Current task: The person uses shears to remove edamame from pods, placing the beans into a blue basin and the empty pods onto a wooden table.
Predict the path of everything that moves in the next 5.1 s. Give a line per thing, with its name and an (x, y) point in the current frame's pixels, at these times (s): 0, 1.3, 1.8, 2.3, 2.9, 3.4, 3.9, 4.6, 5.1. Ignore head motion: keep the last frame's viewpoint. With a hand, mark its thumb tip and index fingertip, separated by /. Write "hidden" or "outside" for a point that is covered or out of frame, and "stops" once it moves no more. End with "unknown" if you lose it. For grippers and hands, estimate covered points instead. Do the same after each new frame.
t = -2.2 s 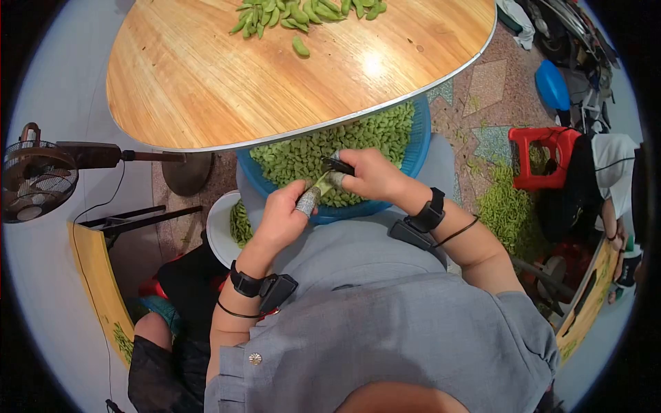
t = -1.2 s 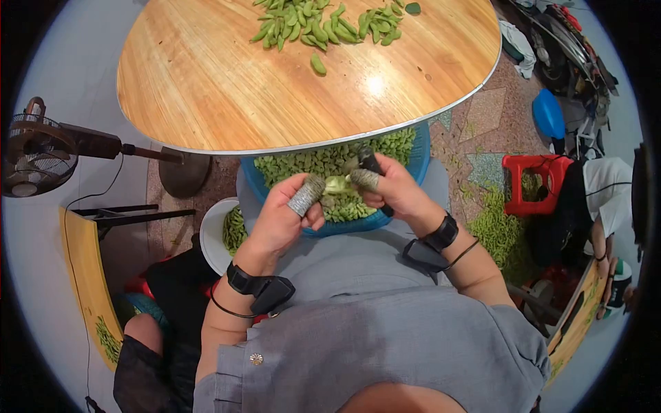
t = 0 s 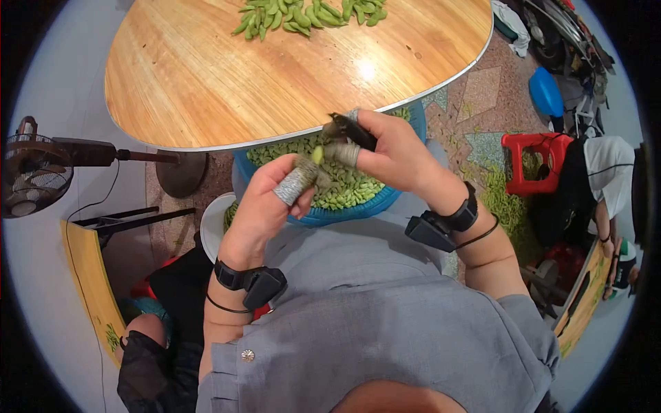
black shears: (352, 130) (345, 183) (361, 170) (352, 162) (347, 157) (377, 132) outside (360, 40) (374, 155)
green edamame pod: (317, 156) (319, 170) (326, 170) (342, 192) (340, 202) (242, 208) hidden hidden hidden
green edamame pod: hidden hidden hidden hidden hidden hidden hidden (327, 42) (348, 178)
small bunch of edamame pods: hidden hidden hidden hidden hidden hidden (296, 23) (318, 32) (318, 32)
left hand: (309, 176)/(323, 173) (316, 183)/(315, 183) (316, 190)/(325, 193) (332, 192)/(339, 203) (330, 199)/(338, 203) (235, 220)/(228, 214) (256, 319)/(269, 288) (412, 251)/(418, 225) (345, 196)/(354, 204)
right hand: (345, 149)/(337, 133) (340, 183)/(319, 171) (349, 179)/(333, 161) (340, 172)/(340, 183) (333, 175)/(332, 179) (369, 147)/(368, 132) (300, 7)/(309, 4) (337, 51)/(338, 56) (359, 181)/(348, 167)

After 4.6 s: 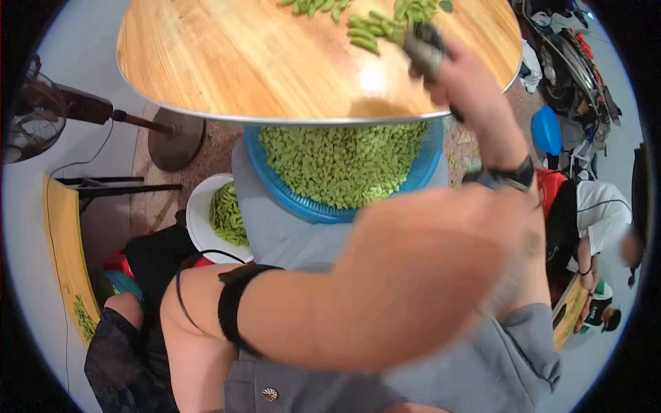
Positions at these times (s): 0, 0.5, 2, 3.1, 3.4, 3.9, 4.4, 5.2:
black shears: (432, 46) (417, 159) (383, 180) (386, 164) (381, 163) (379, 171) (386, 158) (388, 165)
green edamame pod: (399, 37) (388, 177) (359, 168) (363, 180) (360, 191) (351, 186) (360, 167) (354, 173)
left hand: (481, 255)/(494, 230) (383, 195)/(388, 205) (350, 176)/(352, 187) (348, 174)/(357, 187) (354, 176)/(353, 190) (343, 172)/(351, 186) (326, 164)/(334, 170) (341, 173)/(347, 175)
right hand: (410, 50)/(402, 54) (401, 182)/(390, 167) (388, 185)/(363, 168) (374, 174)/(370, 179) (368, 174)/(368, 182) (366, 185)/(365, 187) (377, 165)/(380, 167) (375, 170)/(375, 177)

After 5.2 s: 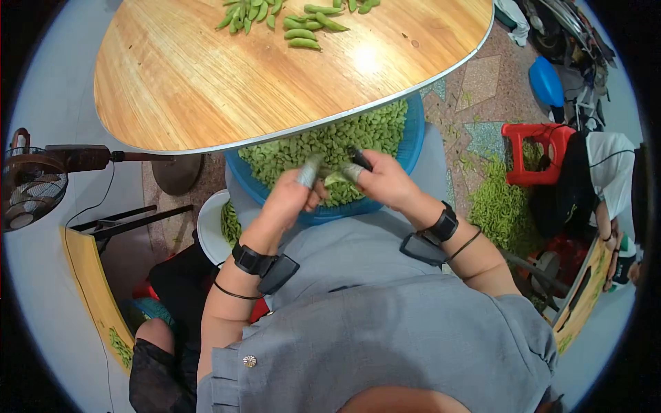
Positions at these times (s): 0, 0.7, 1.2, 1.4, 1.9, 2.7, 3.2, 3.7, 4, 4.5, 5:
black shears: (359, 159) (315, 32) (318, 164) (323, 166) (334, 169) (351, 174) (342, 176) (343, 167) (349, 166) (345, 161) (365, 140)
green edamame pod: (304, 43) (299, 43) (294, 155) (287, 171) (312, 167) (327, 166) (318, 169) (324, 179) (339, 196) (332, 187) (270, 182)
left hand: (315, 175)/(322, 176) (213, 236)/(210, 221) (292, 163)/(304, 157) (273, 169)/(284, 164) (310, 182)/(318, 172) (324, 185)/(322, 186) (310, 182)/(311, 177) (316, 192)/(324, 195) (327, 205)/(335, 207) (321, 195)/(326, 199) (264, 188)/(269, 194)
right hand: (346, 167)/(349, 174) (314, 47)/(325, 34) (315, 181)/(321, 161) (269, 290)/(263, 249) (377, 292)/(360, 266) (356, 193)/(338, 185) (345, 187)/(317, 168) (346, 170)/(339, 152) (339, 182)/(341, 188) (333, 178)/(338, 178) (359, 153)/(365, 138)

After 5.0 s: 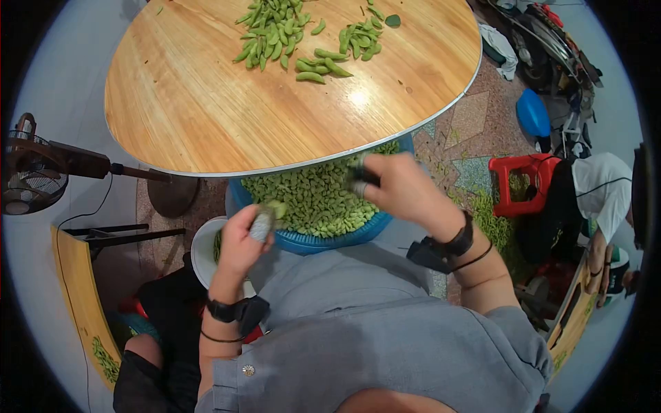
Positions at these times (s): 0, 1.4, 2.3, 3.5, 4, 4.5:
black shears: (362, 176) (345, 194) (342, 206) (345, 188) (356, 187) (317, 70)
green edamame pod: (337, 68) (312, 185) (319, 203) (328, 206) (333, 208) hidden
left hand: (270, 214)/(274, 220) (310, 204)/(319, 196) (323, 210)/(323, 201) (322, 218)/(323, 219) (320, 206)/(328, 202) (211, 252)/(203, 251)
right hand: (357, 187)/(362, 174) (353, 210)/(337, 197) (347, 221)/(322, 202) (337, 197)/(340, 194) (344, 198)/(347, 189) (319, 83)/(329, 75)

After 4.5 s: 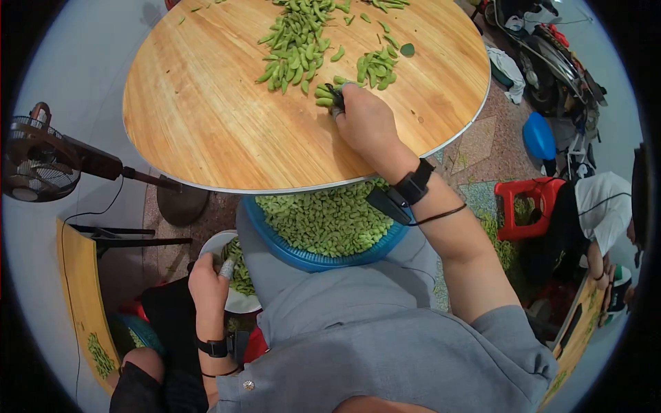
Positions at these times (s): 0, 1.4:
black shears: (337, 98) (353, 222)
green edamame pod: (325, 102) (335, 217)
left hand: (223, 264)/(215, 262) (327, 237)/(327, 231)
right hand: (338, 110)/(347, 104) (360, 234)/(335, 214)

